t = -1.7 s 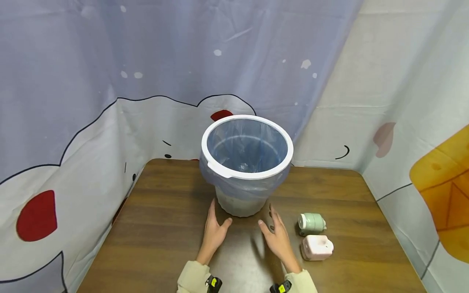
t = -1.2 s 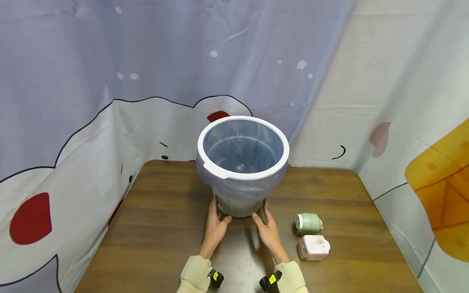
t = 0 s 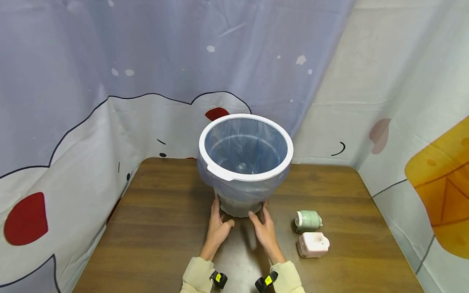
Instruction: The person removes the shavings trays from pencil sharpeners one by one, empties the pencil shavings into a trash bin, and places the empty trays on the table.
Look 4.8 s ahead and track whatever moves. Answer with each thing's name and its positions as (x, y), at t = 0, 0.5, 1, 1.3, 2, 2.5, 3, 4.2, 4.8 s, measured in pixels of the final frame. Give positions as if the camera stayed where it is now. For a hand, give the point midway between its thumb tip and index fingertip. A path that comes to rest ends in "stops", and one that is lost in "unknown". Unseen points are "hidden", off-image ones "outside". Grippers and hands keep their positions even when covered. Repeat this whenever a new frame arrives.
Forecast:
left hand: (222, 207) (224, 209) (233, 217) (261, 235) (292, 252) (298, 248) (296, 243) stops
right hand: (256, 205) (259, 207) (274, 215) (296, 223) (298, 231) stops

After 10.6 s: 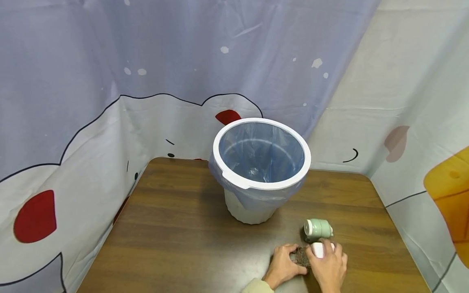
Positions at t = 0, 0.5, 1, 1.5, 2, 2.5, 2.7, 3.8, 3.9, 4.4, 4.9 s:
clear tray of pencil shavings: (302, 257) (301, 257) (301, 257) (300, 258) (299, 259) (298, 259) (296, 259) (289, 256) (287, 255) (283, 252) (278, 250)
left hand: (300, 257) (298, 256) (297, 255) (295, 256) (293, 257) (291, 256) (290, 256) (281, 253) (280, 252) (275, 248) (270, 247)

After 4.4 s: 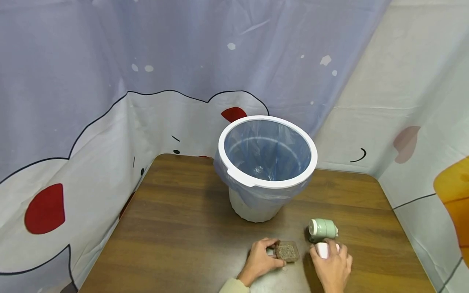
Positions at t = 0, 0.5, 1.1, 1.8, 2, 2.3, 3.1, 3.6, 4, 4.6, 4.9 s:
clear tray of pencil shavings: (287, 251) (282, 249) (273, 246) (260, 245) (257, 244) (253, 242) (247, 240) (246, 239) (244, 238) (241, 236) (241, 235)
left hand: (278, 247) (274, 245) (265, 243) (253, 242) (249, 240) (246, 239) (240, 237) (238, 236) (236, 235) (233, 233) (233, 232)
right hand: (314, 241) (314, 241) (314, 241) (314, 241) (314, 241) (314, 241) (314, 241) (315, 239) (318, 232) (320, 223) (321, 218)

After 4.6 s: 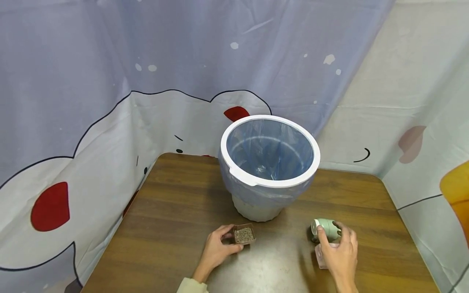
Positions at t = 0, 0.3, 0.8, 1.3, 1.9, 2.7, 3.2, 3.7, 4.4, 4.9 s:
clear tray of pencil shavings: (243, 235) (243, 234) (239, 232) (235, 229) (235, 226) (233, 221) (230, 218) (229, 215) (228, 208) (227, 203)
left hand: (235, 232) (235, 232) (232, 229) (228, 227) (228, 224) (226, 220) (223, 218) (221, 215) (220, 208) (218, 204)
right hand: (323, 223) (323, 219) (323, 210) (317, 204) (316, 199) (315, 193) (318, 189) (317, 186) (315, 182) (313, 179)

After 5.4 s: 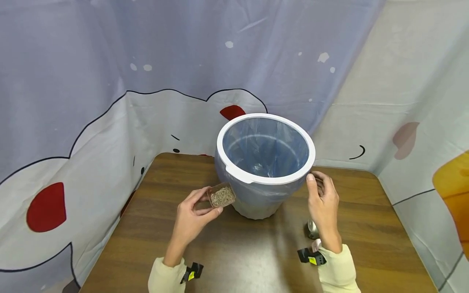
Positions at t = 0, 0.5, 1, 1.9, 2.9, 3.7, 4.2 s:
clear tray of pencil shavings: (221, 195) (220, 191) (219, 188) (214, 183) (209, 170) (214, 161) (221, 157)
left hand: (213, 196) (212, 192) (211, 189) (206, 185) (200, 173) (207, 165) (214, 161)
right hand: (307, 174) (307, 172) (306, 171) (307, 171) (302, 168) stops

